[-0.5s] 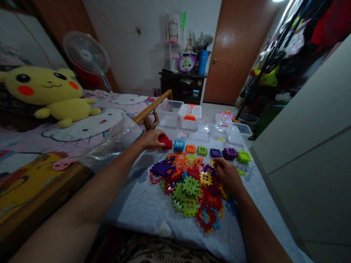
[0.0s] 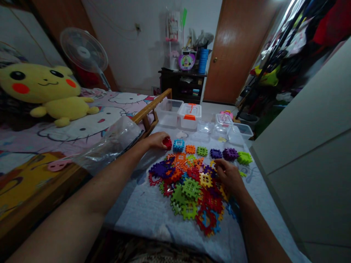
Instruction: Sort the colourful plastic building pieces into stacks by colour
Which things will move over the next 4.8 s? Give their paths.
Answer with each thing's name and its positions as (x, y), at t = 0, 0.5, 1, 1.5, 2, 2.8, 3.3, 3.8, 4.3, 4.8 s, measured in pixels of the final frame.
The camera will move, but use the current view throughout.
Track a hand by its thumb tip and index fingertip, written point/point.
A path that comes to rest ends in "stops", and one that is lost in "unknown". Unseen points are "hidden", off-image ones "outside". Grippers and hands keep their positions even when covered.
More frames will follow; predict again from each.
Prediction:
dark purple plastic building piece: (160, 169) (160, 169) (163, 178) (160, 171) (158, 169) (173, 160) (174, 161) (175, 164) (170, 169) (170, 170)
left hand: (166, 149)/(170, 141) (166, 148)/(171, 137) (168, 184)/(172, 170) (169, 173)/(171, 173) (157, 177)/(163, 166) (167, 158)/(171, 154) (172, 158)/(175, 156) (176, 162)/(179, 155) (169, 171)/(170, 168) (165, 177)/(177, 166)

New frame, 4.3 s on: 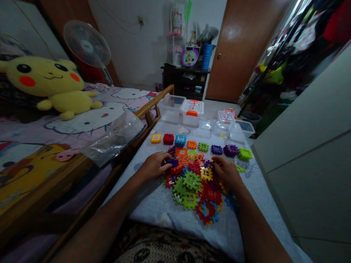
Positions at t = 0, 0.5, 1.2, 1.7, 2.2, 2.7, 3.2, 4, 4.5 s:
dark purple plastic building piece: (172, 162) (172, 163) (173, 162) (173, 162) (173, 161) (174, 161) (174, 160) (175, 161) (198, 155)
left hand: (171, 165)/(171, 162) (166, 170)/(178, 160) (171, 170)/(178, 161) (174, 172)/(176, 157) (174, 169)/(176, 159) (175, 169)/(175, 160) (176, 168)/(178, 158) (177, 170)/(179, 158) (200, 163)/(201, 150)

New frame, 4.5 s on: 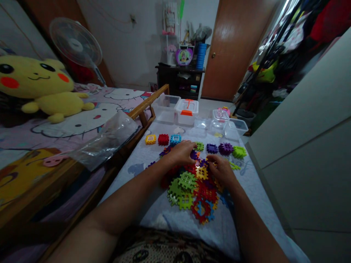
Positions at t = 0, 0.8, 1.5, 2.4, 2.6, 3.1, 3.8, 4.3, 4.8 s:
dark purple plastic building piece: (194, 155) (192, 158) (193, 158) (211, 146) stops
left hand: (195, 162)/(197, 150) (167, 148)/(168, 146) (169, 155)/(170, 151) (165, 160)/(169, 150) (166, 159)/(169, 150) (163, 158)/(168, 149) (161, 152)/(163, 152) (158, 153)/(153, 159) (166, 156)/(165, 151)
right hand: (210, 163)/(206, 159) (194, 164)/(188, 151) (196, 166)/(189, 152) (215, 151)/(210, 139) (215, 152)/(210, 140) (211, 157)/(208, 148) (212, 159)/(209, 155) stops

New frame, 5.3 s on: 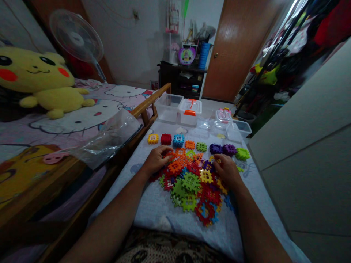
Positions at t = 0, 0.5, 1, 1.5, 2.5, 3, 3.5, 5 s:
orange plastic building piece: (175, 167) (175, 167) (175, 165) (173, 165) (171, 159) (172, 161) hidden (170, 160)
left hand: (172, 156)/(173, 152) (177, 162)/(176, 158) (174, 174)/(181, 162) (178, 165)/(180, 163) (175, 160)/(175, 158) (162, 163)/(180, 157) unknown

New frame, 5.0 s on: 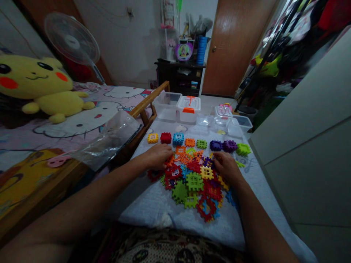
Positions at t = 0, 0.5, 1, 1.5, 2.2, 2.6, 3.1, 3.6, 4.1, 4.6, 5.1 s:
orange plastic building piece: (171, 159) (172, 155) (193, 140) (193, 143) stops
left hand: (166, 166)/(170, 160) (170, 162)/(173, 155) (192, 145)/(193, 138) (188, 146)/(190, 142) (187, 140)/(193, 139) (183, 157)/(188, 155) (179, 155)/(185, 154) (187, 156)/(187, 158) (186, 154)/(189, 150) (188, 157)/(192, 155) (195, 197)/(196, 177)

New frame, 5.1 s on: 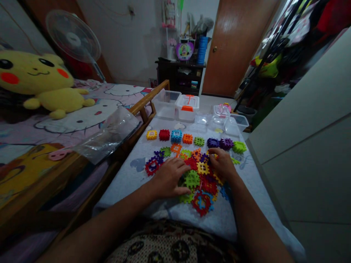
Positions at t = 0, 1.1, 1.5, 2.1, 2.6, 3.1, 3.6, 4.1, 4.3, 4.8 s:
green plastic building piece: (192, 179) (192, 176) (188, 175) (172, 171) (189, 163) (201, 159) (206, 155) (202, 160) stops
left hand: (190, 190)/(191, 172) (194, 186)/(191, 170) (186, 183)/(188, 168) (170, 178)/(174, 164) (186, 170)/(190, 157) (203, 165)/(204, 152) (185, 156)/(188, 145) (163, 152)/(162, 148) stops
right hand: (211, 155)/(207, 152) (211, 155)/(208, 153) (211, 155)/(208, 152) (211, 155)/(208, 153) (209, 155)/(207, 153) (203, 165)/(201, 152) (208, 161)/(208, 153) (204, 166)/(202, 156) stops

